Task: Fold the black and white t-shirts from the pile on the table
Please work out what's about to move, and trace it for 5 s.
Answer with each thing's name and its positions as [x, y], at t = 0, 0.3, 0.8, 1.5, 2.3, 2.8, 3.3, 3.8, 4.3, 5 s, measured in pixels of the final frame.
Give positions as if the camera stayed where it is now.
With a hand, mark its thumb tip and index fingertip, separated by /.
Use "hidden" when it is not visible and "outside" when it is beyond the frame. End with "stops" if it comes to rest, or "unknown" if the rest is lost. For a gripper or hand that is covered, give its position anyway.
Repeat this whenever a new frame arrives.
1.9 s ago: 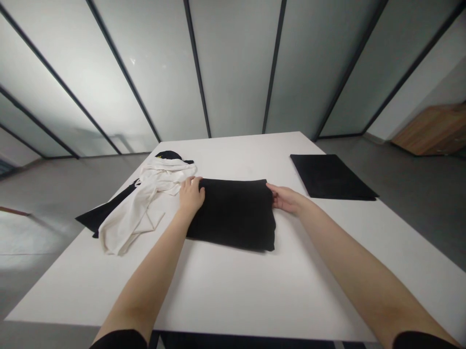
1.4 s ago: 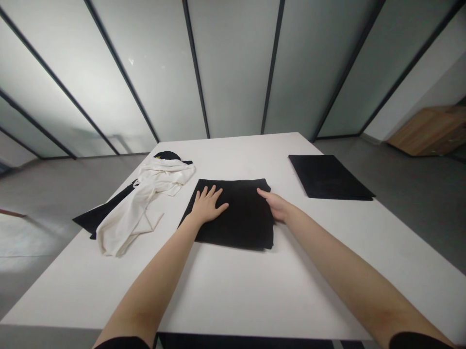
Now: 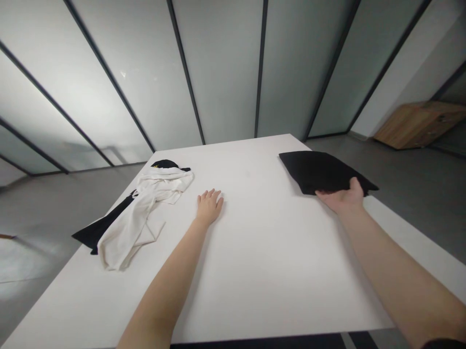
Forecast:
white t-shirt: [143, 208] [143, 208] [142, 210] [177, 216] [202, 224] [222, 209] [230, 227] [231, 228] [229, 223] [225, 228]
left hand: [221, 198]/[220, 192] [219, 200]/[219, 195] [189, 199]/[184, 195] [242, 216]/[245, 217] [255, 230]/[259, 229] [196, 178]/[208, 176] unknown
right hand: [352, 174]/[326, 171] [307, 176]/[287, 184] [290, 191]/[294, 184] [265, 210]/[258, 200] [267, 208]/[264, 212] unknown

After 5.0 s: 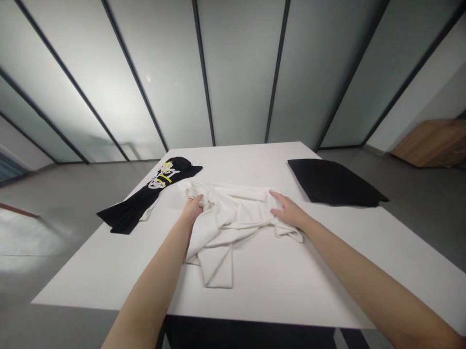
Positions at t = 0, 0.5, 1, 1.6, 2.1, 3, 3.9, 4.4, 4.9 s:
white t-shirt: [234, 218] [234, 219] [238, 220] [234, 210] [237, 203] [239, 195] [238, 196] [238, 193] [243, 218]
left hand: [205, 194]/[203, 189] [212, 195]/[209, 203] [223, 225]/[219, 214] [209, 201]/[207, 200] [201, 195]/[198, 191] [209, 206]/[212, 204] [196, 190]/[201, 198] [175, 183]/[180, 188] [162, 191]/[179, 206]
right hand: [272, 210]/[269, 193] [274, 205]/[271, 191] [273, 201]/[272, 191] [267, 204]/[265, 203] [276, 197]/[272, 193] [276, 205]/[280, 206] [268, 212]/[259, 202] [296, 189]/[294, 189] unknown

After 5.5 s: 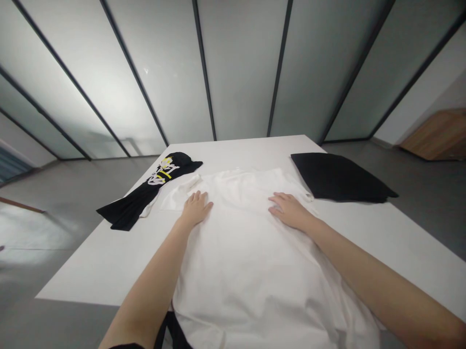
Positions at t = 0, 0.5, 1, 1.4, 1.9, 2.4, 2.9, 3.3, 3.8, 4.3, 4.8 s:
white t-shirt: [249, 252] [248, 265] [249, 266] [251, 268] [250, 262] [248, 249] [246, 248] [246, 256] [246, 256] [246, 245] [252, 243]
left hand: [211, 203]/[207, 195] [202, 194]/[197, 197] [207, 205]/[198, 205] [205, 202]/[196, 204] [200, 194]/[198, 195] [201, 186]/[198, 178] [206, 192]/[204, 186] [203, 210]/[200, 200] [226, 202]/[221, 195] [224, 189]/[221, 181] [216, 191]/[215, 184]
right hand: [271, 208]/[268, 202] [268, 201]/[270, 202] [273, 209]/[283, 208] [282, 200]/[286, 200] [279, 190]/[279, 190] [268, 186]/[267, 175] [263, 195]/[261, 187] [267, 212]/[265, 200] [257, 194]/[257, 185] [259, 186]/[258, 179] [294, 186]/[294, 188]

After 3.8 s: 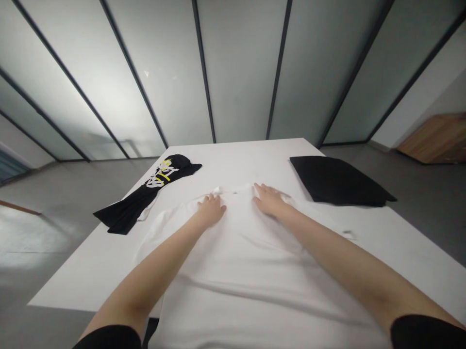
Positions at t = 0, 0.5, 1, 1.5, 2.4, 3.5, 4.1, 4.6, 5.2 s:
white t-shirt: [245, 261] [245, 250] [251, 247] [251, 246] [250, 249] [252, 245] [248, 242] [246, 237] [244, 240]
left hand: [224, 205]/[220, 198] [223, 192]/[220, 184] [215, 194]/[213, 187] [215, 194]/[213, 188] [214, 194]/[213, 188] [214, 194]/[213, 187] [216, 188]/[215, 181] [207, 185]/[206, 182] [207, 189]/[205, 185]
right hand: [256, 198]/[255, 188] [257, 189]/[257, 183] [292, 190]/[293, 191] [284, 173]/[285, 173] [265, 216]/[274, 216] [321, 161]/[324, 158] [251, 191]/[256, 182] [261, 184]/[266, 178] [252, 192]/[252, 184]

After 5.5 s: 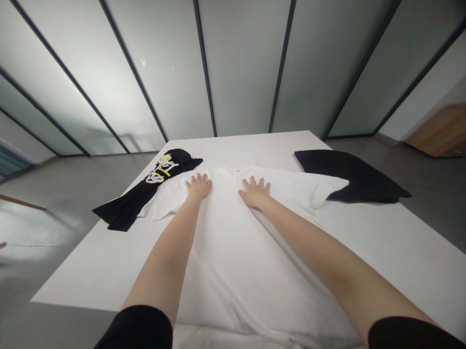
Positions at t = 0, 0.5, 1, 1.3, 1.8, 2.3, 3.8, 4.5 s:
left hand: [208, 181]/[206, 176] [229, 183]/[217, 179] [222, 180]/[217, 175] [209, 183]/[209, 181] [223, 200]/[216, 192] [224, 189]/[218, 181] [223, 208]/[212, 200] [213, 185]/[210, 181]
right hand: [239, 191]/[243, 181] [243, 180]/[247, 172] [257, 176]/[257, 174] [271, 180]/[268, 178] [256, 200]/[259, 189] [253, 188]/[255, 180] [263, 211]/[268, 199] [262, 181]/[264, 176]

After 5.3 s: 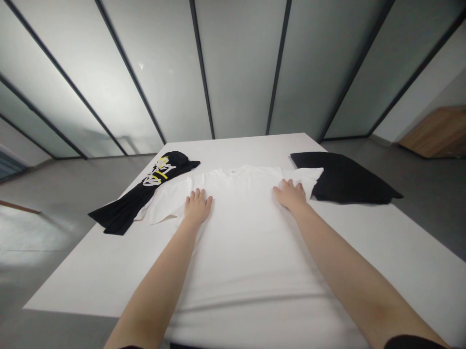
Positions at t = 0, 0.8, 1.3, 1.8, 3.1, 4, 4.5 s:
left hand: [210, 198]/[203, 191] [210, 199]/[202, 191] [210, 200]/[203, 191] [210, 200]/[203, 191] [210, 200]/[203, 191] [222, 197]/[226, 201] [225, 201]/[227, 207]
right hand: [275, 187]/[282, 182] [312, 182]/[324, 178] [330, 172]/[337, 163] [301, 172]/[300, 154] [268, 177]/[274, 171] [285, 162]/[278, 161] [298, 164]/[287, 160]

